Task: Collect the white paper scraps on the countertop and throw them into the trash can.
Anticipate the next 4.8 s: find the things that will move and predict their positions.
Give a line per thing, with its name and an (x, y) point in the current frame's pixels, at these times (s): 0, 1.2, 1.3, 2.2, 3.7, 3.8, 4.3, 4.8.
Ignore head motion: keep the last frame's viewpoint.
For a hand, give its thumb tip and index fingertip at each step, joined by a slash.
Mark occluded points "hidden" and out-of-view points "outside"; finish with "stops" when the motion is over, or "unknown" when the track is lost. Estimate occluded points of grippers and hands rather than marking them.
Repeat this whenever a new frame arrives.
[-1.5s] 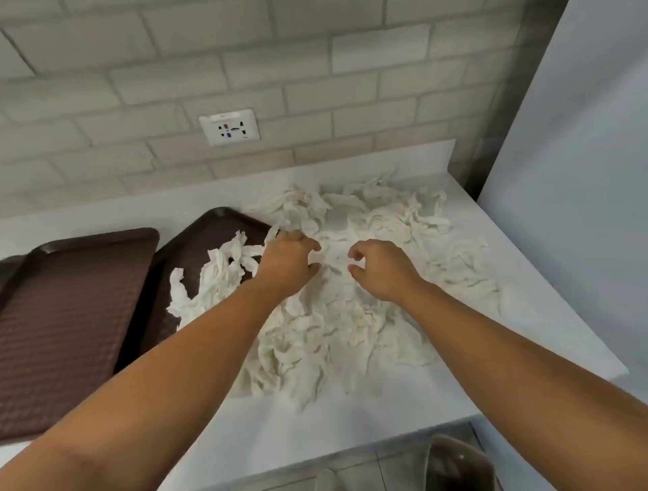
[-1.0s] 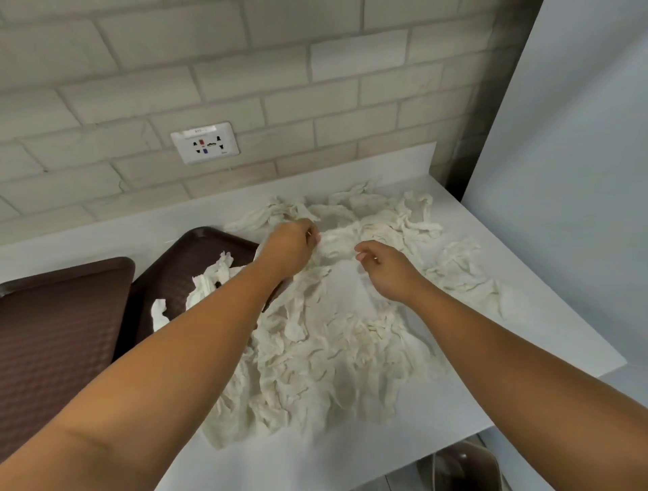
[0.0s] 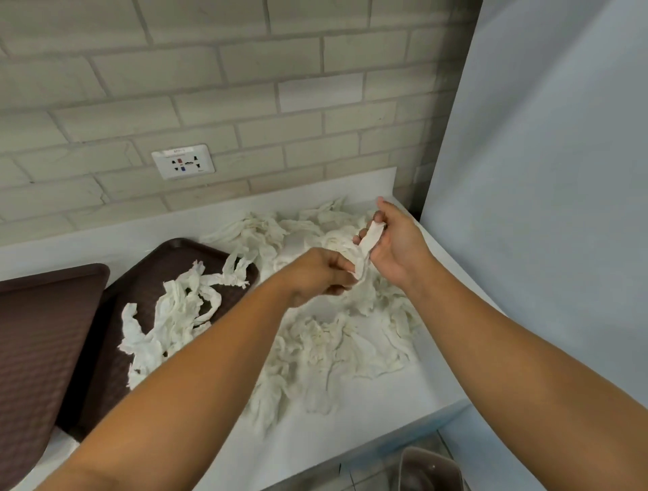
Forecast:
white paper strip: (368, 246) (383, 285) (381, 293) hidden hidden hidden hidden hidden
left hand: (354, 284)/(354, 276) (384, 297)/(378, 280) (382, 304)/(373, 290) (343, 277)/(347, 270) (406, 265)/(393, 304) (439, 297)/(426, 339) (491, 444)/(481, 476) (432, 486)/(434, 489)
right hand: (371, 205)/(376, 219) (378, 271)/(370, 273) (375, 270)/(369, 282) (393, 258)/(404, 289) (453, 300)/(475, 338) (496, 335)/(525, 378) (552, 468)/outside outside

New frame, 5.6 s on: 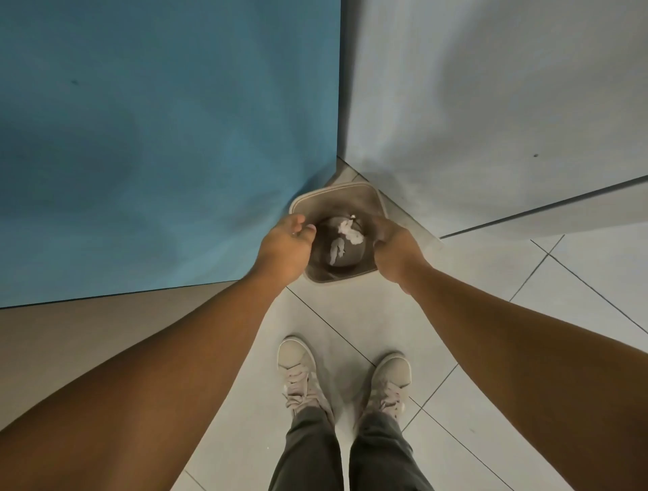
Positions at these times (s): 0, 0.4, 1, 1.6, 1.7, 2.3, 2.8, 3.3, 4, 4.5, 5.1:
left hand: (312, 224)/(306, 217) (324, 183)/(323, 145) unknown
right hand: (380, 246)/(368, 221) (408, 205)/(394, 176) unknown

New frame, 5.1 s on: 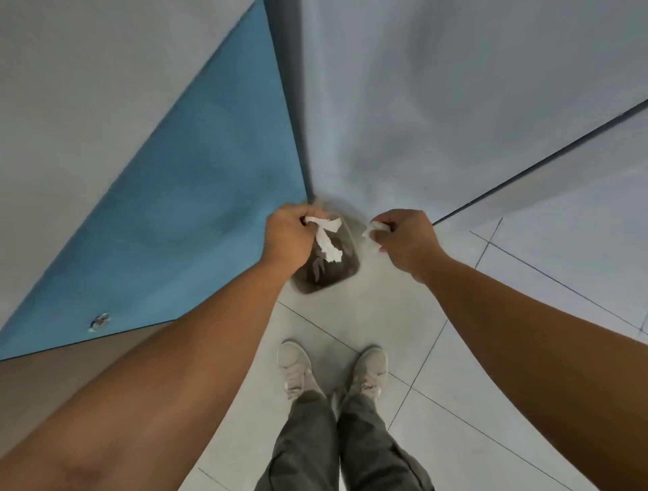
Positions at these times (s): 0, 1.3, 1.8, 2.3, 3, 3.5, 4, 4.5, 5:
crumpled white paper scrap: (375, 233) (323, 251) hidden hidden hidden hidden hidden hidden hidden
long white paper strip: (326, 238) (313, 272) (313, 272) (313, 272) (313, 272) hidden hidden hidden hidden
left hand: (308, 225)/(326, 216) (295, 244)/(293, 238) (325, 212)/(310, 186) unknown
right hand: (375, 232)/(369, 231) (326, 257)/(327, 242) (361, 225)/(367, 173) unknown

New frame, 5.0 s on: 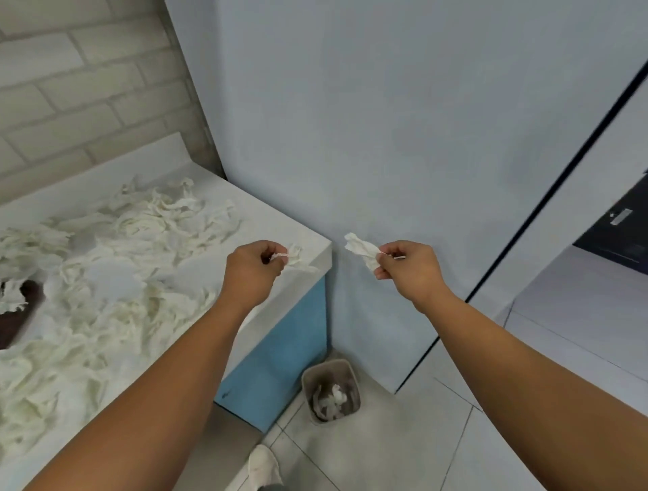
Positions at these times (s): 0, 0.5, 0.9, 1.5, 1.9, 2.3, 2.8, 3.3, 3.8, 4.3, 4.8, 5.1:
ragged white paper scrap: (297, 260) (345, 346) (335, 378) (331, 392) (330, 394) hidden hidden hidden hidden hidden hidden hidden
flat white paper scrap: (362, 250) (380, 334) (365, 368) (361, 396) (351, 393) (342, 395) (339, 388) hidden hidden hidden hidden hidden
twisted white paper scrap: hidden hidden hidden hidden hidden hidden hidden (188, 308) (188, 308) (188, 308) (182, 300) (181, 264)
left hand: (283, 257)/(286, 255) (333, 342)/(336, 340) (327, 376)/(330, 373) (328, 393)/(327, 388) (320, 389)/(319, 386) (315, 395)/(315, 392) (332, 390)/(330, 379) (338, 332)/(336, 311) (252, 288)/(246, 264) (122, 314)/(119, 292) (119, 286)/(120, 267) (150, 277)/(156, 255)
right hand: (384, 258)/(379, 256) (402, 351)/(395, 346) (378, 376)/(375, 372) (373, 402)/(371, 397) (363, 400)/(357, 397) (351, 401)/(347, 396) (348, 400)/(352, 390) (360, 339)/(358, 324) (285, 297)/(279, 277) (209, 311)/(206, 285) (205, 285)/(208, 278) (206, 250)/(210, 246)

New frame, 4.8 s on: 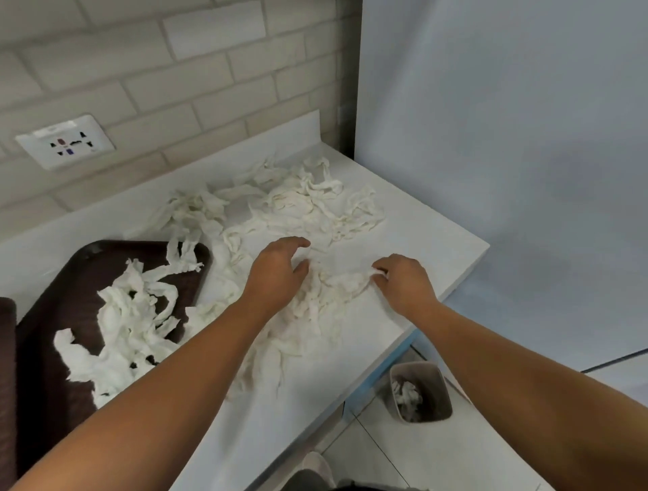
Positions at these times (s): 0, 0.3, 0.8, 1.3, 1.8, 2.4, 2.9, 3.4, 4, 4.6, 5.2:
twisted white paper scrap: (350, 283) (369, 249) (414, 246) (431, 265) (423, 246) (540, 288) (558, 374) (491, 393) (470, 423) (435, 389) (430, 387)
crumpled white paper piece: hidden hidden hidden (334, 280) (351, 211) (482, 245) (521, 356) (457, 390) (432, 395) (424, 386) hidden
left hand: (307, 262)/(306, 243) (336, 258)/(338, 236) (363, 273)/(364, 250) (336, 279)/(338, 272) (343, 205)/(339, 196) (468, 250)/(466, 237) (496, 358)/(503, 349) (445, 394)/(446, 386) (424, 398)/(425, 391) (401, 384)/(404, 376) (412, 376)/(417, 369)
right hand: (376, 273)/(374, 265) (397, 238)/(396, 235) (446, 235)/(439, 232) (464, 249)/(452, 256) (436, 237)/(435, 242) (558, 278)/(544, 273) (567, 365)/(559, 361) (498, 384)/(490, 390) (468, 422)/(467, 414) (436, 390)/(435, 382) (441, 398)/(438, 384)

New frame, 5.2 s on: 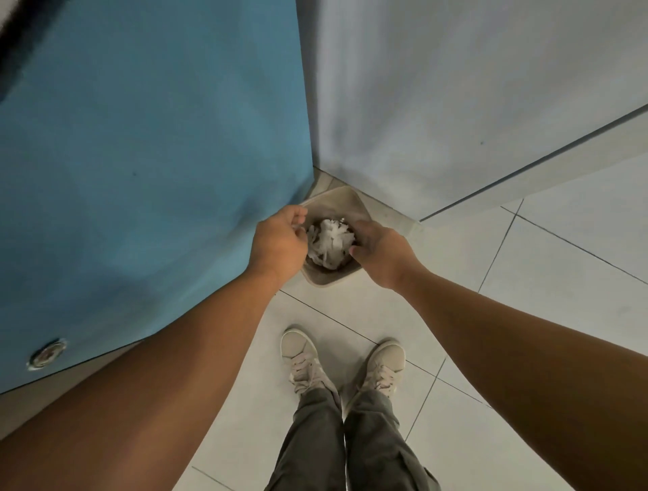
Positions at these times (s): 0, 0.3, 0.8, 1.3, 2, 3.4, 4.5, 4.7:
left hand: (296, 230)/(305, 213) (335, 208)/(323, 178) unknown
right hand: (352, 249)/(347, 223) (408, 216)/(391, 184) unknown

